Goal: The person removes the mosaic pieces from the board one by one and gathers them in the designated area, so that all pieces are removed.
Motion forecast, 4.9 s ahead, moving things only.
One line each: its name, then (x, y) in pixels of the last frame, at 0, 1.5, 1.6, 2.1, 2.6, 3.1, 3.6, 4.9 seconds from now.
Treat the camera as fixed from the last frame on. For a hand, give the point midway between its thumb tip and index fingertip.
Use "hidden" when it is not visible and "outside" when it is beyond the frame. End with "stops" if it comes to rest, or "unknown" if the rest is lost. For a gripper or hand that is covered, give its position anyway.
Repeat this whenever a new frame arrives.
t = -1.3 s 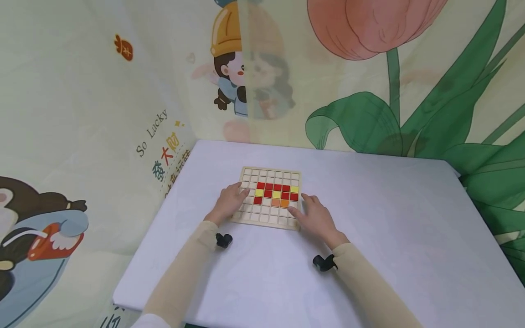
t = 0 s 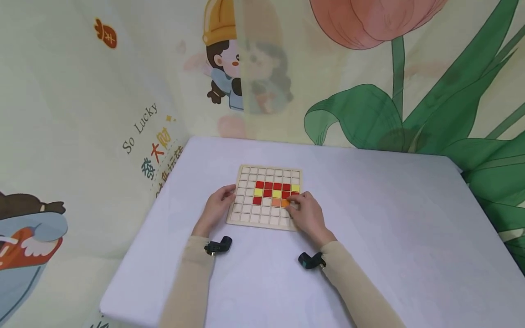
orange square tile: (285, 203) (285, 204) (285, 204) (285, 204) (293, 198) (309, 192) (315, 187) (313, 183)
right hand: (286, 205) (286, 205) (285, 205) (283, 205) (291, 199) (308, 193) (315, 187) (314, 184)

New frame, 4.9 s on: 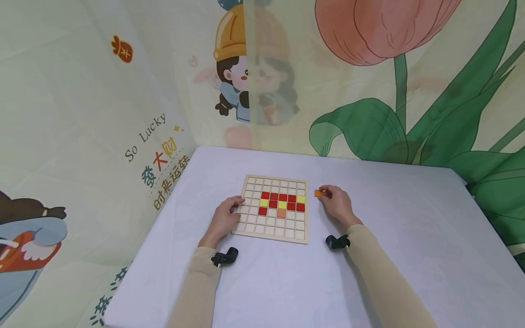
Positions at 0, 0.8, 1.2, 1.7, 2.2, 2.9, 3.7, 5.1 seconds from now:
red square tile: (301, 208) (301, 208) (301, 208) (299, 207) (300, 208) (300, 208) (304, 203) (331, 197)
right hand: (319, 194) (311, 199) (301, 207) (299, 208) (299, 209) (300, 209) (304, 204) (333, 197)

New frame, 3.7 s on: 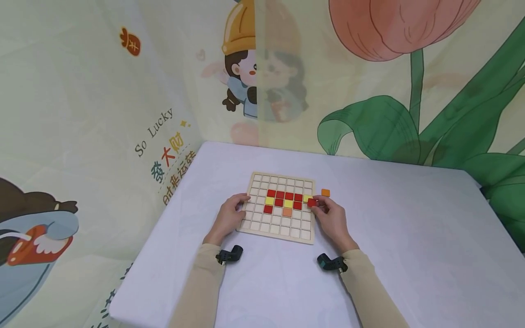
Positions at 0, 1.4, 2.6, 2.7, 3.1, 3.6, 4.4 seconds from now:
red square tile: (312, 202) (339, 196) stops
right hand: (311, 203) (341, 196) (340, 196) (340, 196) (340, 195) (339, 194) (311, 206)

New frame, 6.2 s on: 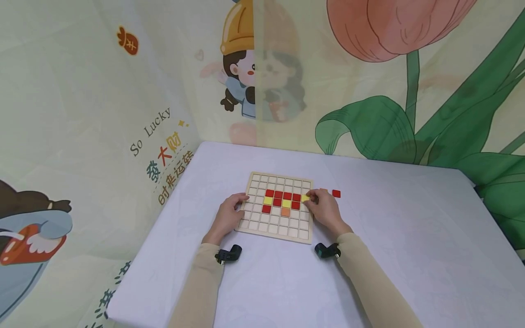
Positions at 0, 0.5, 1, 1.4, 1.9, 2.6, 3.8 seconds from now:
yellow square tile: (305, 198) (305, 198) (305, 198) (305, 197) (315, 196) (331, 195) (348, 195)
right hand: (305, 200) (304, 199) (304, 199) (304, 198) (315, 196) (331, 196) (350, 196)

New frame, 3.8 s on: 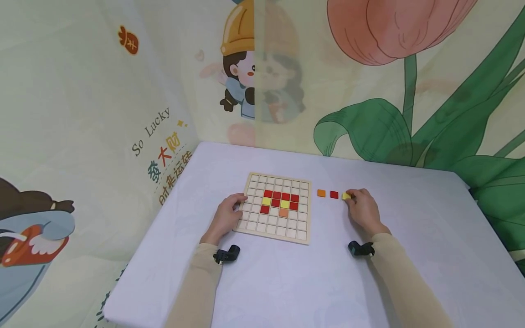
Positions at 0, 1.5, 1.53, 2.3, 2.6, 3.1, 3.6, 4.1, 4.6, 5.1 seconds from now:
salmon pink square tile: (283, 212) (283, 212) (283, 212) (283, 212) (283, 212) (283, 212) (283, 212) (283, 212) (284, 211) (298, 205)
right hand: (347, 197) (340, 200) (339, 200) (306, 212) (294, 216) (283, 214) (283, 214) (282, 214) (284, 211) (297, 205)

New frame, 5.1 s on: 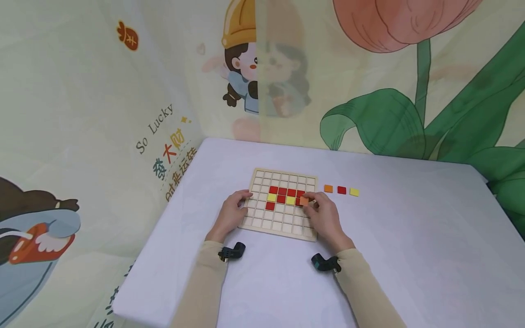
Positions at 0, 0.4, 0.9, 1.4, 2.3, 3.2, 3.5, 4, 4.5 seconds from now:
salmon pink square tile: (304, 201) (319, 197) (331, 198) stops
right hand: (303, 202) (319, 197) (331, 198) (331, 200) (329, 199) (330, 198) (322, 197) (304, 202) (299, 202)

